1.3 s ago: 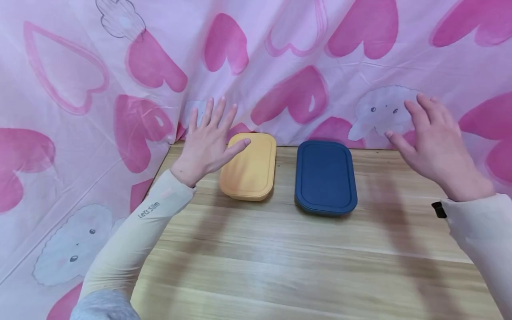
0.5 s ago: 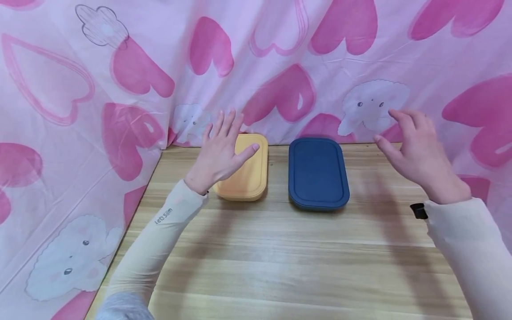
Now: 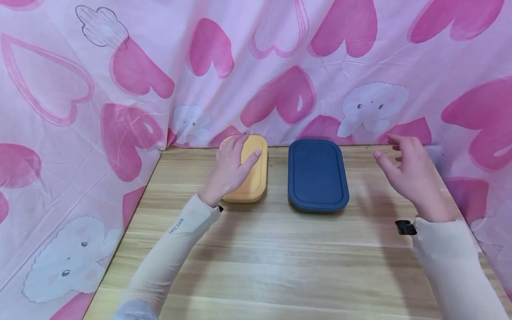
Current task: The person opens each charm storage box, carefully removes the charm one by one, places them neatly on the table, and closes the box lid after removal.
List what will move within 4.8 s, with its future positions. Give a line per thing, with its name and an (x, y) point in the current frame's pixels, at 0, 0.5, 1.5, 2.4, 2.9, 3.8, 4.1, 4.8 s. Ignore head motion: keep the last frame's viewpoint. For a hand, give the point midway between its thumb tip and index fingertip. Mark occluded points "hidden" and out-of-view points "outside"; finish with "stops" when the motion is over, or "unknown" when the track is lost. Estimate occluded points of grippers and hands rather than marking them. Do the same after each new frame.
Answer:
left hand: (254, 143) (277, 170) (290, 192) (294, 193) stops
right hand: (384, 144) (370, 170) (353, 192) (348, 195) stops

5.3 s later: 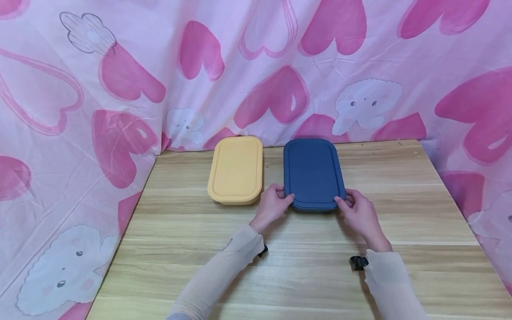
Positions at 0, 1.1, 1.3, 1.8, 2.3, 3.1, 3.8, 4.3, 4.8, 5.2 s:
dark blue box lid: (314, 172) (313, 172) (313, 171) (314, 170) (314, 171) (319, 174) (322, 175) (332, 175) (341, 175) (349, 172)
right hand: (344, 194) (342, 193) (343, 193) (344, 191) (346, 193) (350, 195) (357, 194) (367, 192) (377, 191) (385, 188)

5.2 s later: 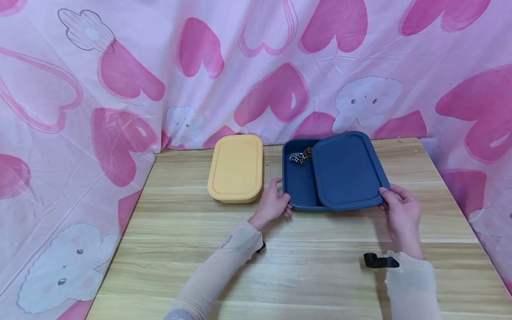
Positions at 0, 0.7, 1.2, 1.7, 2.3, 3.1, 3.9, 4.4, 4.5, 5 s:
dark blue box lid: (350, 171) (368, 165) (377, 162) (381, 165) (385, 168) (383, 171) (379, 165) (377, 168) (376, 169) (375, 174)
right hand: (386, 187) (405, 184) (416, 183) (417, 187) (415, 191) (403, 192) (392, 197) (384, 200) (381, 201) (373, 207)

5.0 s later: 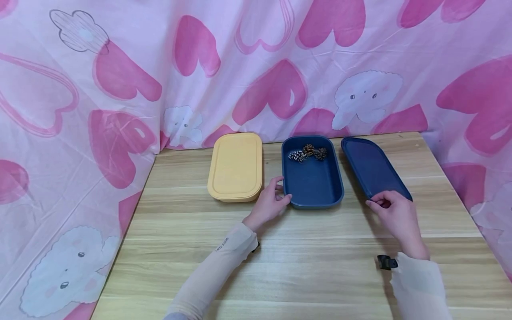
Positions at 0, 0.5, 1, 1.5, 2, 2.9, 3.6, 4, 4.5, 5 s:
left hand: (289, 187) (289, 187) (289, 187) (289, 187) (289, 187) (289, 186) (289, 187) (288, 187) (286, 192) (255, 190)
right hand: (374, 204) (373, 208) (371, 211) (369, 214) (368, 213) (366, 213) (365, 212) (361, 205) (355, 195) (330, 193)

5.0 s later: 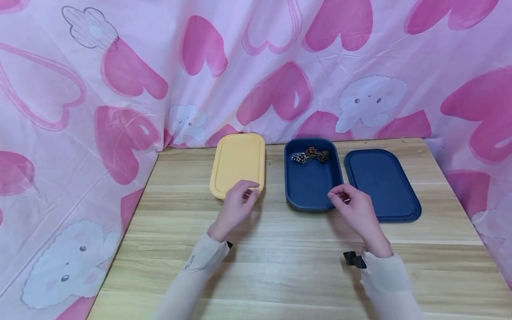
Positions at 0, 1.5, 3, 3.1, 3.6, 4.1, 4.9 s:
left hand: (258, 190) (211, 187) (214, 185) stops
right hand: (332, 195) (259, 198) (259, 190) stops

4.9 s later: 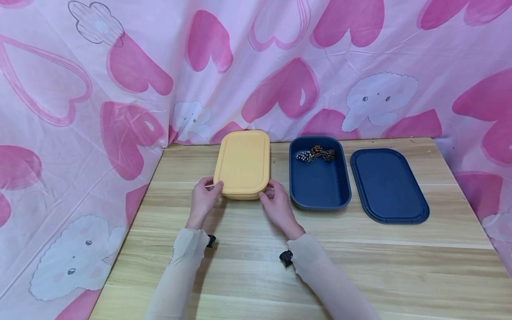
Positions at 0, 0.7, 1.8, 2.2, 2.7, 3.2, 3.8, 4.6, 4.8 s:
yellow box lid: (242, 162) (242, 161) (242, 160) (242, 158) (234, 158) (221, 158) (203, 157) (183, 160) (181, 163)
left hand: (219, 181) (216, 177) (218, 181) (218, 180) (210, 180) (193, 179) (173, 179) (155, 182) (152, 182)

